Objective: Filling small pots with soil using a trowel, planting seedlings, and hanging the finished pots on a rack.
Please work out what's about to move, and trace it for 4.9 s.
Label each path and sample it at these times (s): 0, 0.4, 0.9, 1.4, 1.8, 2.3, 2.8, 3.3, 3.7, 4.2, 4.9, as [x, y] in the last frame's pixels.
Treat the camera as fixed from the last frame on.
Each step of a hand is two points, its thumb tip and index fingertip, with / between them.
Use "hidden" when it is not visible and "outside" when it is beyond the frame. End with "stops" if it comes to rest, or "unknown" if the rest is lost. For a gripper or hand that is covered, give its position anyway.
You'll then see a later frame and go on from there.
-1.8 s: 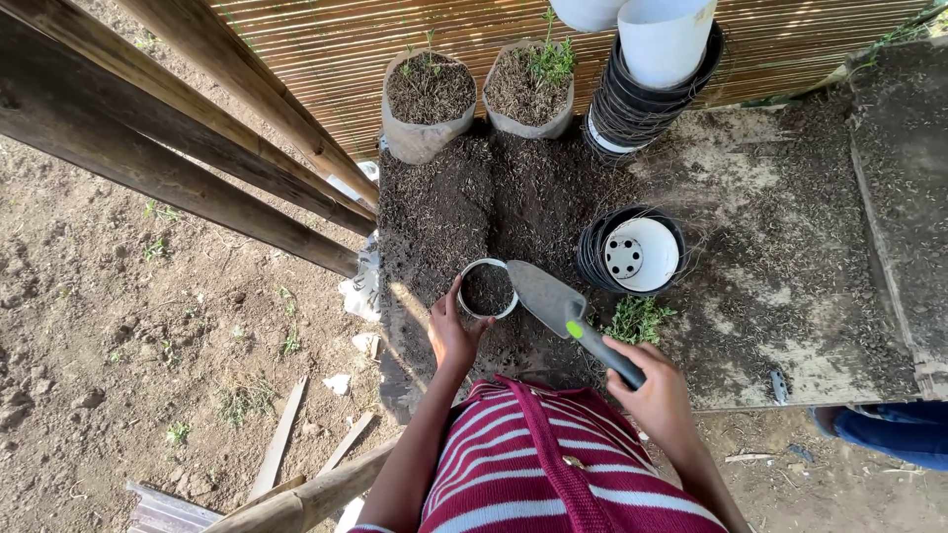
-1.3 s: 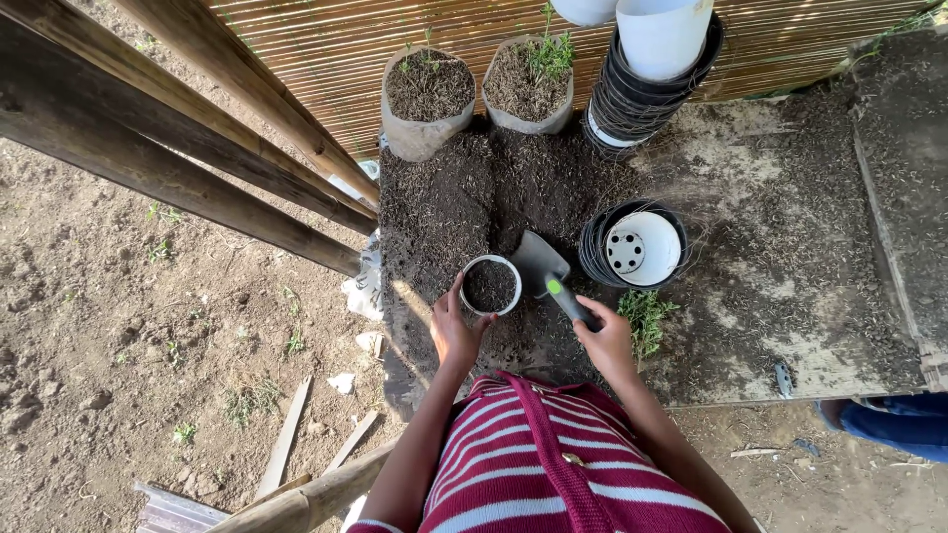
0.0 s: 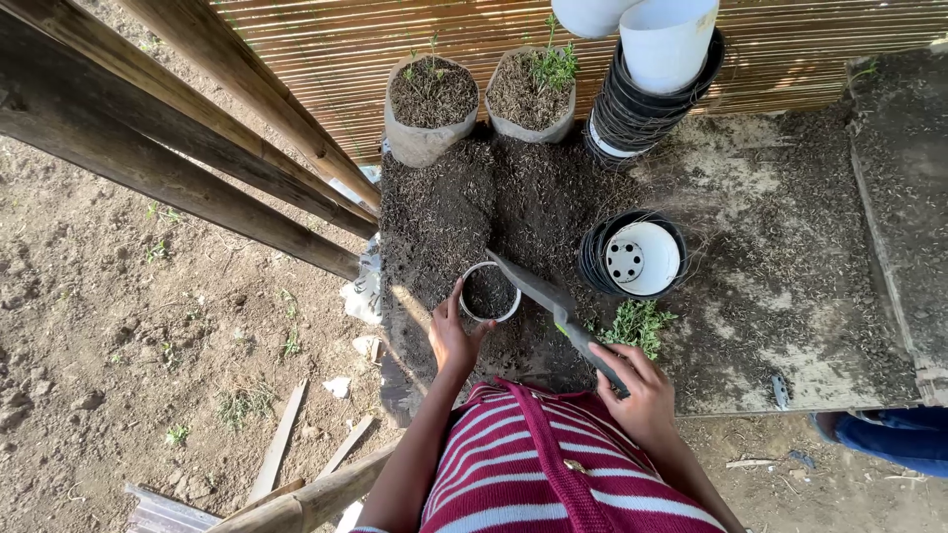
grey garden trowel with green accents: [558, 311] [582, 312] [566, 312] stops
small green seedling: hidden hidden hidden hidden hidden [551, 293] [501, 266] [486, 272] [481, 283] stops
left hand: [490, 323]/[458, 281] [494, 323]/[460, 280] [494, 321]/[461, 279] [494, 321]/[460, 280] [494, 322]/[459, 278] [493, 321]/[460, 281] [493, 322]/[460, 279] [492, 320]/[461, 279] [495, 322]/[459, 278] [494, 321]/[459, 278] [469, 313]/[426, 279]
right hand: [601, 372]/[595, 348] [599, 373]/[601, 341] [612, 351]/[605, 333] [600, 341]/[598, 337] [620, 333]/[620, 317] [542, 308]/[542, 298] [493, 281]/[498, 278] [483, 281]/[487, 279] [485, 291]/[487, 289] [575, 314]/[573, 305] [591, 333]/[584, 326]

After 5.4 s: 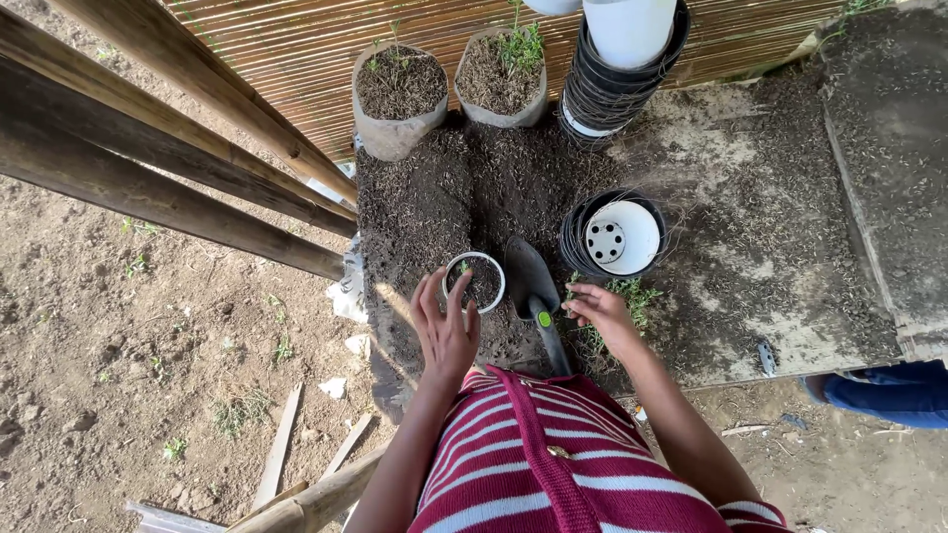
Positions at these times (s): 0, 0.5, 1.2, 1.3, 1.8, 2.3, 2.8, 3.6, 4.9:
small green seedling: [572, 284] [480, 264] [477, 281] stops
small green seedling: hidden hidden hidden hidden hidden hidden [596, 321] [478, 250] [474, 273]
left hand: [470, 300]/[468, 274] [467, 310]/[462, 281] [477, 318]/[461, 286] [477, 319]/[462, 285] [485, 317]/[466, 283] [491, 319]/[466, 282] [486, 321]/[465, 282] [487, 328]/[469, 288] [478, 318]/[459, 280]
right hand: [571, 306]/[569, 291] [477, 271]/[479, 261] [482, 281]/[474, 276] [482, 283]/[474, 279] [501, 294]/[485, 281] [587, 333]/[582, 327] [582, 319]/[582, 318] [478, 261]/[475, 252] [484, 278]/[475, 271]

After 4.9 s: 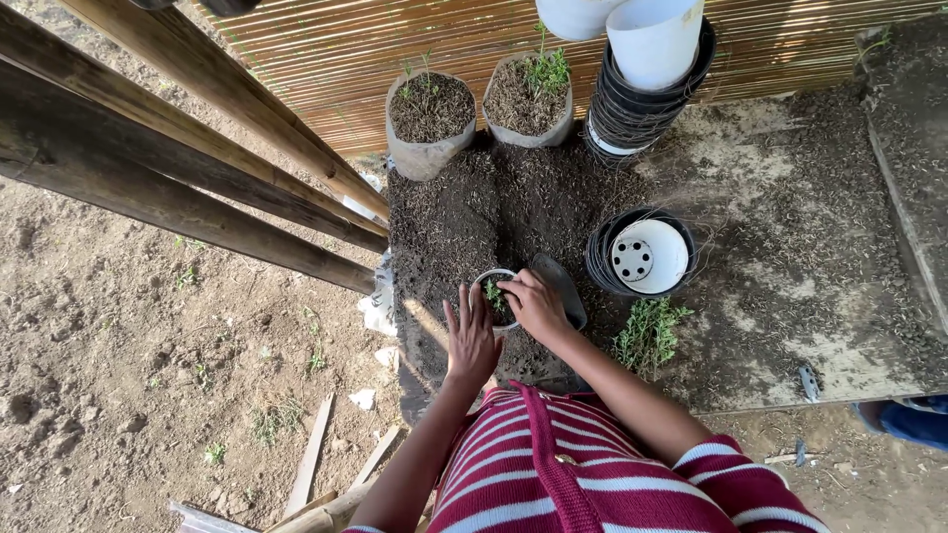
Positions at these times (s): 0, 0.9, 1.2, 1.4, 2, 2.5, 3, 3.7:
small white plastic pot: [498, 299] [498, 299] [498, 299] [498, 299] [498, 299] [501, 301] [467, 271] [220, 121]
small green seedling: [490, 290] [490, 290] [490, 290] [490, 290] [490, 290] [490, 290] [459, 256] hidden
small green seedling: [498, 303] [498, 303] [498, 303] [498, 303] [498, 303] [498, 303] [464, 273] hidden
small green seedling: [499, 292] [501, 293] [501, 293] [501, 293] [501, 293] [501, 293] [468, 260] hidden
left hand: [503, 337]/[484, 298] [505, 334]/[491, 295] [507, 344]/[488, 302] [511, 346]/[491, 306] [485, 329]/[447, 304] [486, 325]/[482, 328] [442, 289]/[442, 292] [136, 117]/[146, 119]
right hand: [509, 296]/[500, 290] [510, 314]/[504, 293] [516, 321]/[508, 291] [513, 334]/[507, 306] [515, 282]/[506, 258] [518, 279]/[513, 272] [491, 245]/[487, 238] [253, 64]/[239, 49]

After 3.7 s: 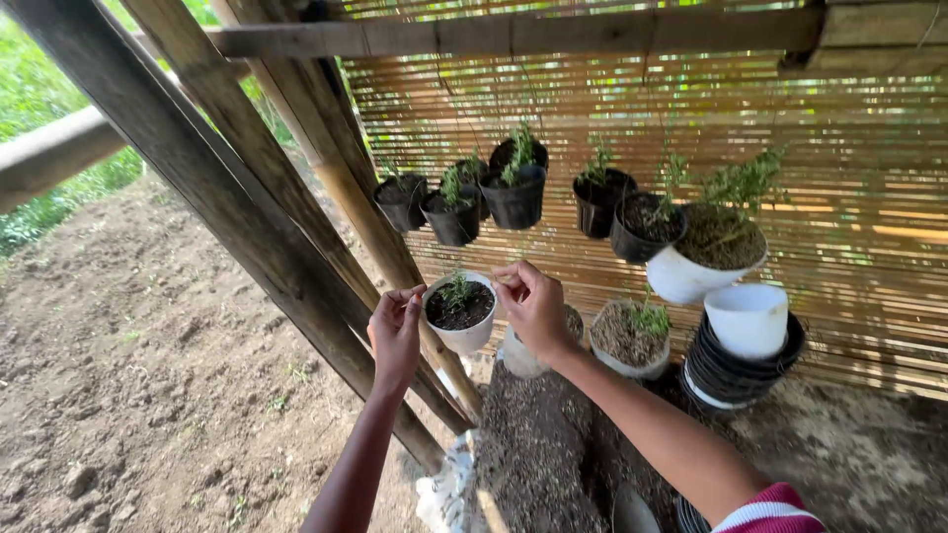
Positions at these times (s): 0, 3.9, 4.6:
small white plastic pot: [459, 311] [572, 246] [572, 246]
right hand: [494, 287]/[492, 278] outside outside

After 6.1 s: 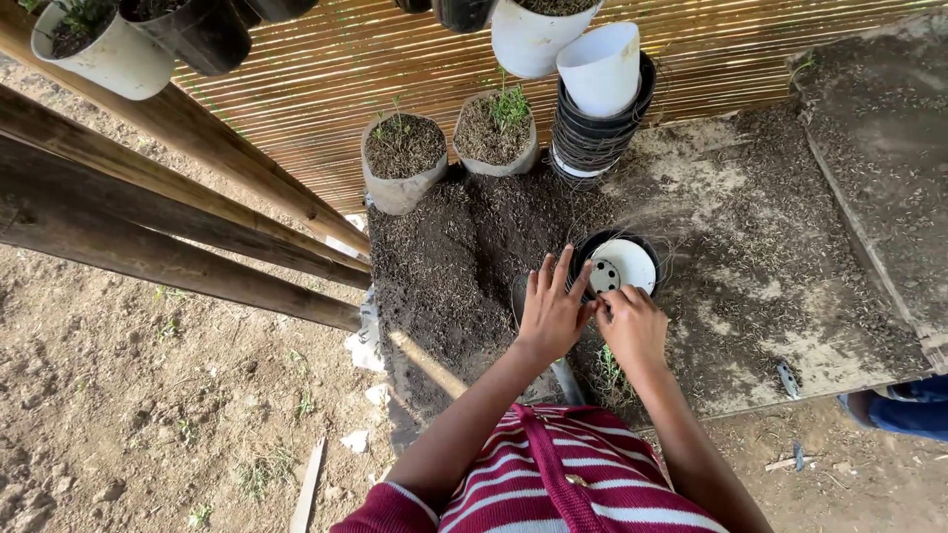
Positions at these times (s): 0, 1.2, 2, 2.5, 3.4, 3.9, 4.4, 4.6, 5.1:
grey garden trowel with green accents: [564, 378] [564, 378] [542, 339] [469, 305] [430, 250] [409, 261] [439, 260] [470, 228] [459, 320]
small white plastic pot: [621, 271] [510, 331] [487, 382] [414, 376] [411, 359] [424, 364] [429, 373] [429, 368] [421, 373]
left hand: [591, 303]/[589, 266] [471, 345]/[470, 317] [471, 392]/[470, 386] [409, 404]/[387, 388] [410, 398]/[388, 380] [420, 397]/[401, 382] [423, 405]/[405, 390] [424, 400]/[406, 384] [418, 405]/[393, 389]
right hand: [602, 303]/[604, 301] [535, 355]/[532, 352] [555, 385]/[561, 327] [494, 326]/[501, 294] [464, 276]/[462, 264] [441, 291]/[439, 275] [467, 287]/[466, 270] [502, 266]/[499, 246] [498, 347]/[485, 329]

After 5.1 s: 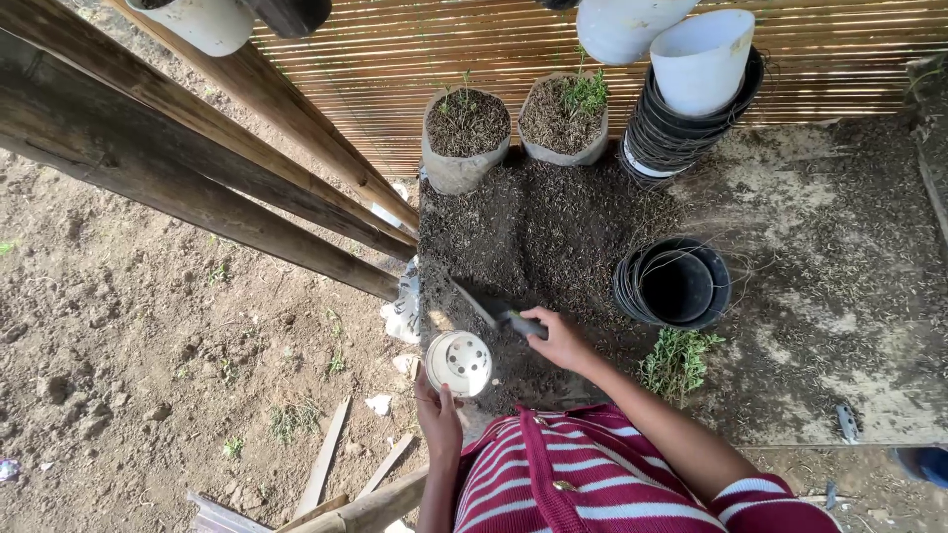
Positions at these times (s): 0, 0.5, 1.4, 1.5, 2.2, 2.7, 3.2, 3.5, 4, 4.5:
grey garden trowel with green accents: [504, 315] [539, 298] [571, 359] [583, 340] [624, 368] [595, 315] [594, 339] [577, 336] [603, 347] [589, 320]
small white plastic pot: [458, 363] [466, 358] [468, 352] [472, 354] [515, 311] stops
left hand: [445, 386]/[422, 366] [451, 380]/[433, 363] [456, 376]/[435, 356] [460, 376]/[438, 352] [533, 342]/[474, 307] [535, 339]/[487, 290] stops
right hand: [532, 340]/[521, 320] [569, 324]/[557, 297] [605, 383]/[589, 355] [610, 372]/[601, 343] [638, 412]/[645, 385] [608, 350]/[615, 334] [620, 385]/[619, 353] [612, 383]/[610, 356] [627, 388]/[632, 367] [611, 362]/[615, 341]

